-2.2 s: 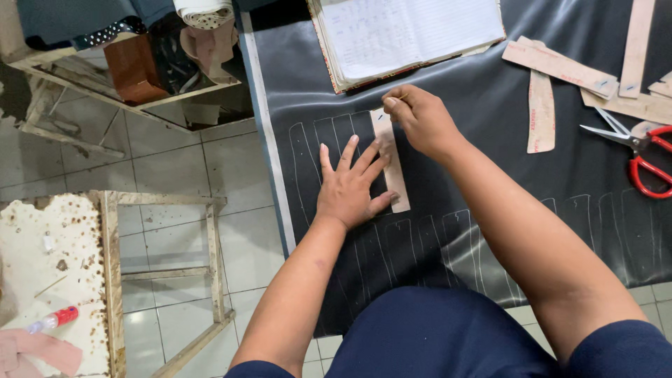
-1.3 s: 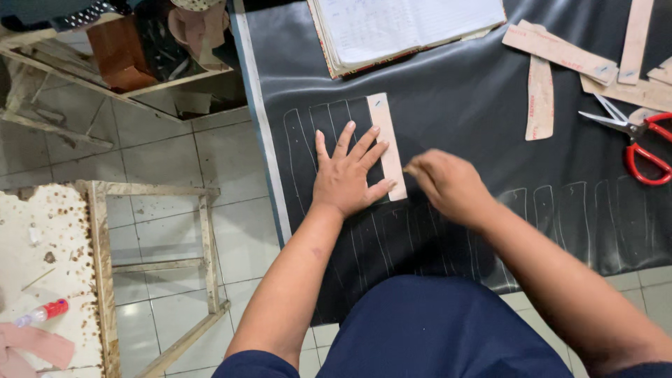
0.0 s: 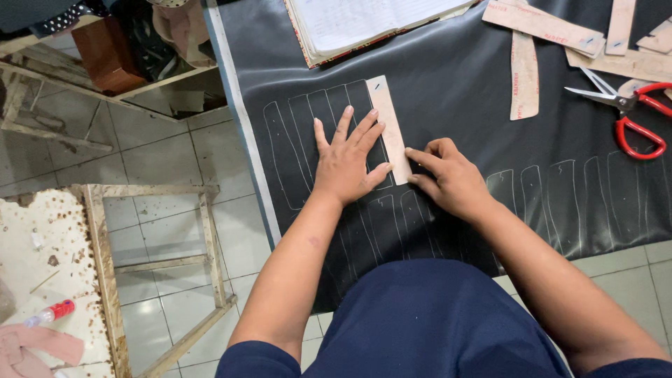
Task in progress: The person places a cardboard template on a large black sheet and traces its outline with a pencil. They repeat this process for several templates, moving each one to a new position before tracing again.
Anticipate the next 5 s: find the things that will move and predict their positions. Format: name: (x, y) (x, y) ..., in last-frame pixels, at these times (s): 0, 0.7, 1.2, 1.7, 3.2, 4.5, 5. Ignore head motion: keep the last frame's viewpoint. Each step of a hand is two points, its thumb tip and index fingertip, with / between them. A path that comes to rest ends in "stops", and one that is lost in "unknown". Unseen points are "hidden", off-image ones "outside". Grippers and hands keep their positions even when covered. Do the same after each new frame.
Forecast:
rectangular cardboard template: (390, 130) (388, 130) (388, 131) (390, 131) (389, 130) (407, 126) (407, 127)
thin pencil: hidden hidden hidden (407, 94) (421, 181) hidden hidden
left hand: (389, 167)/(381, 124) (390, 172)/(385, 127) (394, 174)/(383, 127) (393, 173)/(383, 126) (394, 174)/(385, 126) (408, 167)/(401, 119) (410, 170)/(402, 122)
right hand: (413, 180)/(410, 152) (409, 182)/(405, 153) (409, 182)/(404, 153) (409, 94)/(409, 92) (426, 186)/(424, 180) (426, 180)/(427, 156) (424, 180)/(426, 156)

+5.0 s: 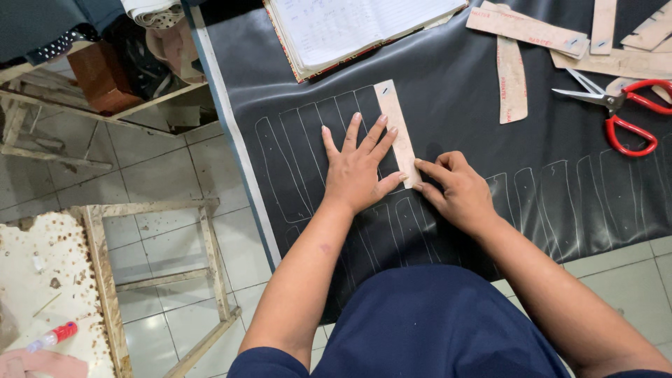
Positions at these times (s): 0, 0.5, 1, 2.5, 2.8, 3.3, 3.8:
rectangular cardboard template: (398, 134) (399, 135) (398, 135) (399, 134) (398, 134) (414, 132) (418, 128)
thin pencil: hidden hidden (396, 82) (434, 187) (417, 192) hidden hidden
left hand: (404, 177)/(393, 130) (403, 178)/(393, 129) (405, 177)/(393, 130) (404, 176)/(392, 130) (405, 176)/(393, 129) (419, 174)/(407, 122) (422, 171)/(409, 123)
right hand: (418, 186)/(419, 162) (420, 184)/(420, 164) (406, 75)/(404, 78) (441, 190)/(442, 185) (424, 198)/(422, 193) (443, 179)/(445, 157) (439, 180)/(438, 159)

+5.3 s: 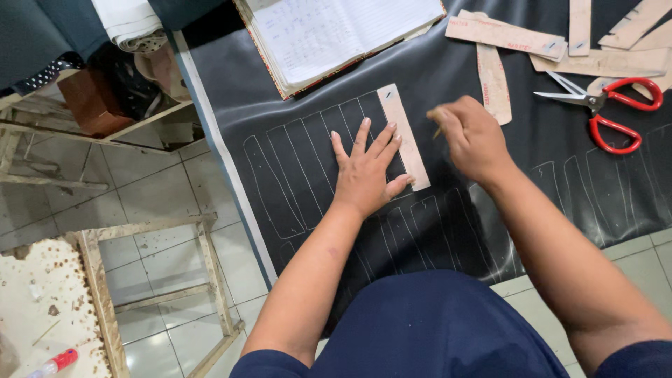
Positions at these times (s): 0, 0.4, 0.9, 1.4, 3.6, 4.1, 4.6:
thin pencil: (438, 130) (391, 80) (390, 82) (403, 84) (474, 175) (473, 174) (469, 177)
right hand: (442, 113)/(433, 116) (397, 67)/(396, 74) (392, 72)/(396, 71) (405, 82)/(407, 78) (468, 175)/(474, 169) (465, 178)/(473, 171) (462, 185)/(470, 174)

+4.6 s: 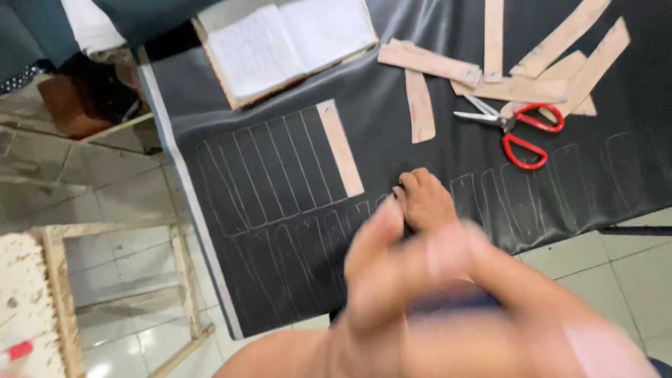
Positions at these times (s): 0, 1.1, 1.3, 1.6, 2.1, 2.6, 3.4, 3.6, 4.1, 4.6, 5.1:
rectangular cardboard template: (340, 148) (365, 157) (380, 139) (363, 139) (356, 143) stops
thin pencil: (400, 186) (399, 153) (394, 153) (386, 152) (387, 160) (384, 165) (380, 161) (380, 134) (354, 86) (353, 90) (363, 123)
left hand: outside/(560, 375) (335, 170)/(326, 148) (343, 168)/(330, 147) (356, 173)/(347, 141) (359, 179)/(349, 143) (360, 182)/(353, 142) (364, 186)/(355, 143) (364, 185)/(354, 143) unknown
right hand: (395, 193)/(401, 183) (393, 166)/(399, 150) (397, 169)/(411, 154) (374, 162)/(383, 157) (374, 177)/(371, 156) (374, 180)/(369, 151) (375, 169)/(369, 149) (374, 115)/(372, 115) (346, 86)/(347, 89) (350, 87)/(353, 85) (364, 127)/(366, 124)

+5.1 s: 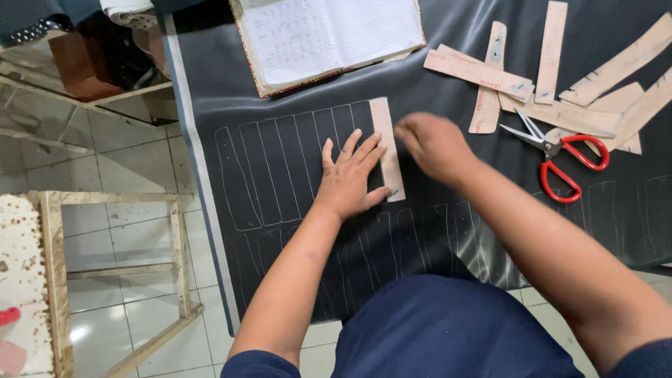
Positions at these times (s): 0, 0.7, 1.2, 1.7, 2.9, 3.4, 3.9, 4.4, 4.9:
rectangular cardboard template: (387, 149) (388, 149) (393, 150) (406, 146) stops
thin pencil: (398, 128) (412, 200) (427, 178) (425, 179) (423, 181) (436, 121) (398, 90) (411, 89) (431, 187)
left hand: (388, 194)/(384, 147) (388, 194)/(384, 148) (392, 195)/(388, 145) (401, 186)/(397, 143) (404, 191)/(397, 145) (404, 191)/(404, 150) stops
right hand: (399, 132)/(400, 130) (414, 206)/(411, 201) (430, 183)/(426, 175) (422, 196)/(419, 166) (421, 198)/(418, 167) (436, 120)/(434, 119) (403, 82)/(401, 83) (412, 85)/(414, 81) (437, 191)/(434, 184)

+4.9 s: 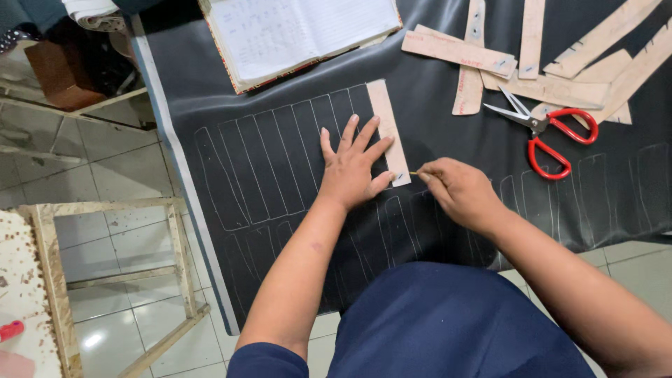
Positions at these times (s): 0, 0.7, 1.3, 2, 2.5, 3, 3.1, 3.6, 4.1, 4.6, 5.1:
rectangular cardboard template: (388, 133) (388, 133) (408, 129) stops
thin pencil: (418, 173) (420, 180) hidden hidden hidden (414, 87) (403, 77) (410, 70) (431, 148) (440, 180) (453, 145)
left hand: (393, 179)/(390, 141) (392, 179)/(384, 131) (410, 172)/(402, 126) (408, 172)/(399, 128) (408, 174)/(409, 138) (411, 176)/(409, 143) (410, 176)/(410, 143) (411, 175)/(410, 142) stops
right hand: (424, 176)/(422, 170) (422, 181)/(421, 177) (426, 179)/(424, 149) (426, 181)/(421, 151) (428, 180)/(423, 152) (423, 74)/(421, 75) (413, 67)/(411, 69) (413, 60)/(416, 59) (439, 148)/(439, 142) (446, 185)/(445, 179) (451, 154)/(450, 143)

